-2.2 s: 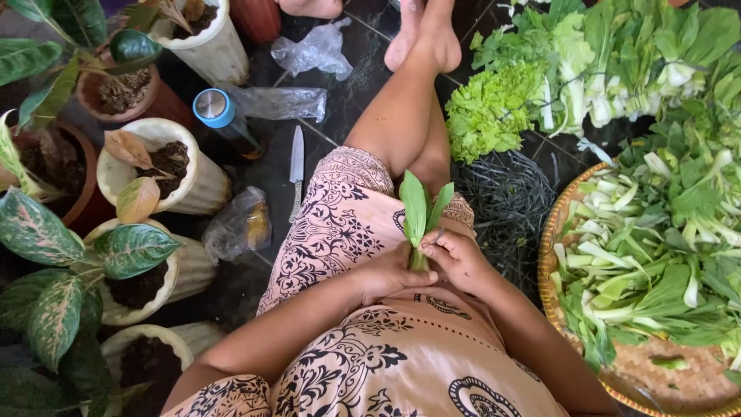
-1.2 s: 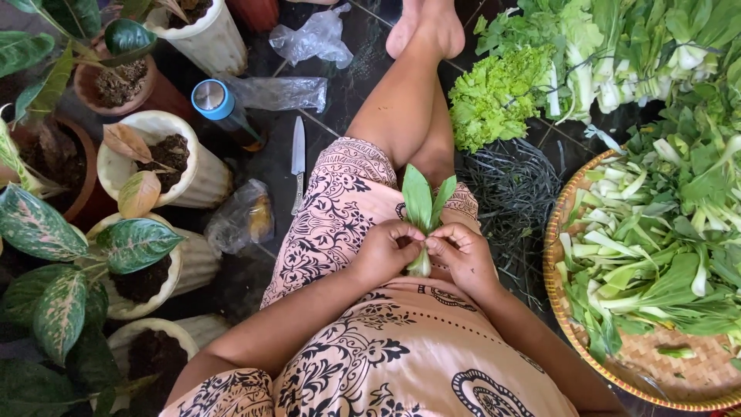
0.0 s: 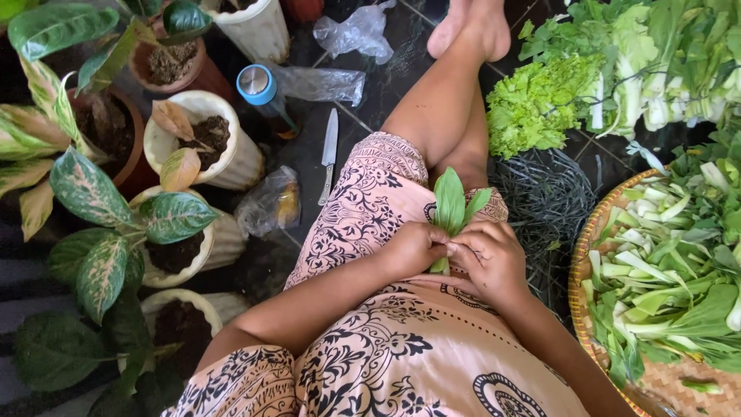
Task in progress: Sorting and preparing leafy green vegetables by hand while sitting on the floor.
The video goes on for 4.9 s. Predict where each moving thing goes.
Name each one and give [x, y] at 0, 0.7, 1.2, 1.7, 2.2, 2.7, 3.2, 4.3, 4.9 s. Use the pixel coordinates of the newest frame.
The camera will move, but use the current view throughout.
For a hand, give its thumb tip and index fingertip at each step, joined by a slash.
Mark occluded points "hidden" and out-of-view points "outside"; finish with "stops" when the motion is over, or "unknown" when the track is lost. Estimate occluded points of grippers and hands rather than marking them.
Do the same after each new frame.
left hand: [446, 253]/[450, 249] [441, 241]/[444, 238] [442, 238]/[444, 236] [443, 244]/[446, 238] [447, 251]/[448, 245] [441, 242]/[443, 240] [433, 244]/[439, 241] [438, 241]/[443, 242] [441, 244]/[442, 242]
right hand: [452, 243]/[452, 240] [450, 249]/[452, 242] [450, 249]/[454, 246] [449, 249]/[456, 243] [452, 247]/[458, 249] [453, 248]/[457, 247] [455, 256]/[461, 251] [458, 255]/[463, 250] [509, 238]/[511, 236]

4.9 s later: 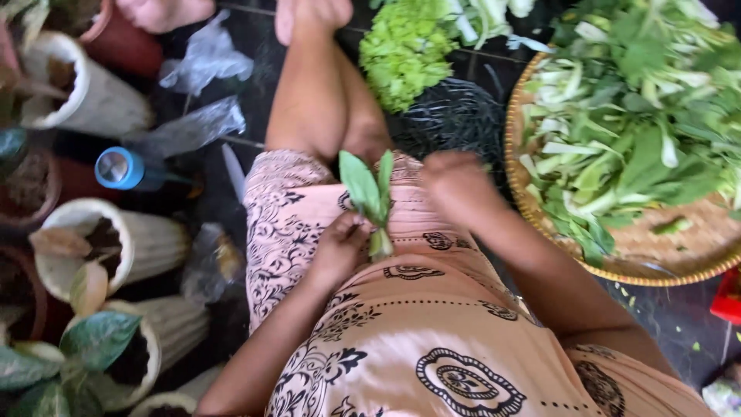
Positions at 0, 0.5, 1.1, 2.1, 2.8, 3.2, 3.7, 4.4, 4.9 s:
small bok choy bunch: [372, 202] [369, 198] [371, 198] [367, 196] [367, 196] [366, 194] [369, 199] [374, 196] [387, 167]
thin dark tie strip: hidden hidden hidden [379, 219] [374, 220] [371, 222] [376, 221] [383, 219] [415, 186]
left hand: [373, 228]/[374, 226] [371, 225]/[374, 224] [369, 222]/[371, 226] [378, 226]/[377, 225] [367, 219]/[372, 220] [371, 233]/[350, 201] [374, 227]/[375, 224] [368, 227]/[368, 230] [381, 224]/[381, 202]
right hand: [435, 187]/[436, 185] [390, 223]/[390, 219] [396, 208]/[394, 192] [384, 219]/[376, 211] [379, 227]/[379, 224] [378, 222]/[378, 222] [386, 220]/[380, 222] [401, 214]/[397, 212] [416, 200]/[418, 181]

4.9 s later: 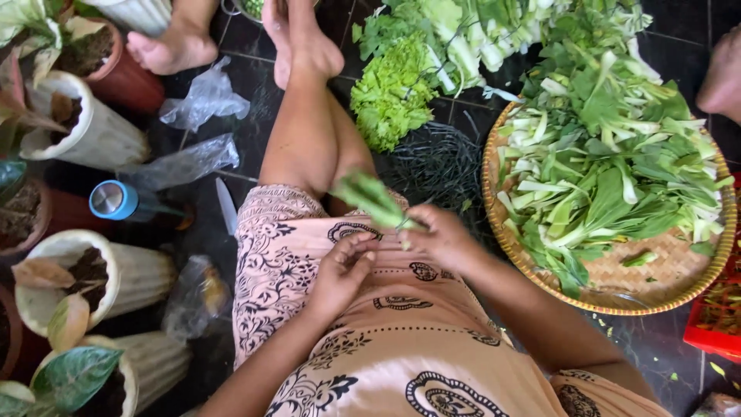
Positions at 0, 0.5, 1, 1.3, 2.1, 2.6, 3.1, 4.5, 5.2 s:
small bok choy bunch: [377, 203] outside hidden hidden hidden hidden hidden hidden hidden
thin dark tie strip: hidden hidden [467, 105] [473, 107] [375, 239] [399, 237] [404, 234] [457, 190] [419, 207]
left hand: [371, 259]/[371, 237] [370, 263]/[376, 246] [374, 258]/[379, 243] [375, 260]/[381, 246] [319, 248]/[326, 243] [302, 255]/[310, 260] [296, 251]/[304, 259] [143, 248]/[112, 261] [327, 243]/[303, 199]
right hand: [405, 235]/[407, 216] [503, 33]/[523, 6] [453, 128]/[464, 130] [470, 115]/[473, 115] [392, 247]/[385, 246] [416, 238]/[414, 240] [427, 231]/[424, 231] [457, 196]/[456, 185] [421, 184]/[422, 198]

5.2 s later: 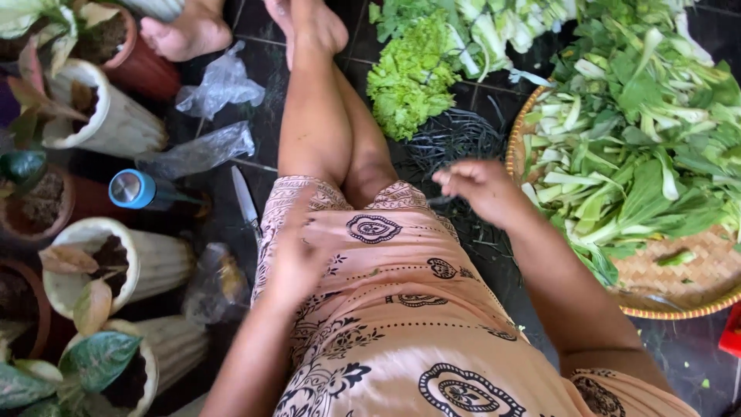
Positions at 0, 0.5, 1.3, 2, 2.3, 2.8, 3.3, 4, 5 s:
broad-leaved bok choy bunch: hidden hidden [643, 205] outside [661, 222] [695, 219] [604, 164] [714, 189] [607, 163]
thin dark tie strip: [438, 199] [357, 218] [368, 240] stops
left hand: [343, 236]/[319, 191] [323, 231]/[329, 227] [264, 245]/[260, 229] [323, 221]/[322, 211] [326, 223]/[327, 214] [331, 223]/[330, 214] [336, 226]/[334, 220] [339, 226]/[336, 220] [352, 236]/[363, 218]
right hand: [440, 176]/[441, 190] [401, 232]/[416, 240] [583, 220]/[583, 244] outside [654, 217]/[638, 216] [670, 222]/[662, 220] [566, 186]/[587, 199] [674, 206]/[666, 200] [559, 195]/[558, 198]

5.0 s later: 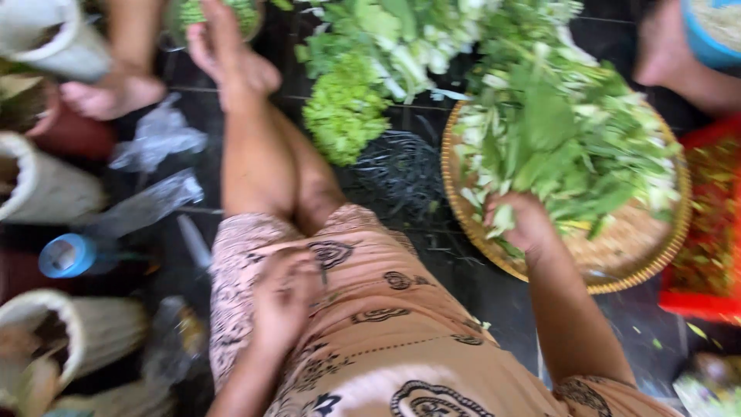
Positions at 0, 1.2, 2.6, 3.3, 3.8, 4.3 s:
broad-leaved bok choy bunch: [527, 168] [348, 222] [249, 260] [252, 242] [269, 253] [266, 253]
left hand: [304, 277]/[311, 256] [348, 259]/[352, 251] [307, 257]/[315, 259] [303, 250]/[322, 240] [297, 267]/[323, 281] [303, 257]/[313, 252]
right hand: [494, 202]/[494, 205] [346, 253]/[347, 259] [291, 303]/[281, 275] [316, 266]/[304, 242] [322, 275]/[313, 264] [317, 271]/[309, 260]

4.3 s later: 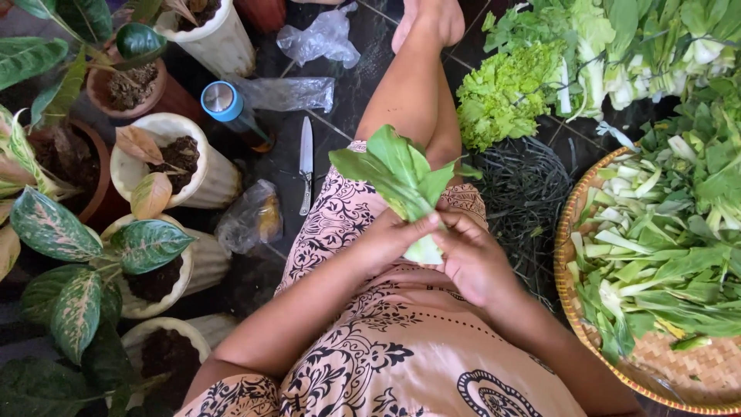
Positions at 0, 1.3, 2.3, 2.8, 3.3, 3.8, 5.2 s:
broad-leaved bok choy bunch: [403, 189] [393, 176] [401, 192] [430, 217] [420, 211] [415, 201] [418, 197]
thin dark tie strip: hidden hidden hidden hidden hidden [423, 247] [411, 236]
left hand: [442, 211]/[443, 212] [437, 197]/[434, 205] [413, 232]/[422, 229] [437, 264]/[433, 260] [431, 251]/[426, 242] [430, 249]/[415, 241] [421, 251]/[416, 242]
right hand: [437, 231]/[432, 217] [435, 233]/[436, 204] [429, 238]/[427, 240] [428, 246]/[423, 248] [417, 248]/[422, 260] [437, 258]/[430, 252] [419, 240]/[411, 233]

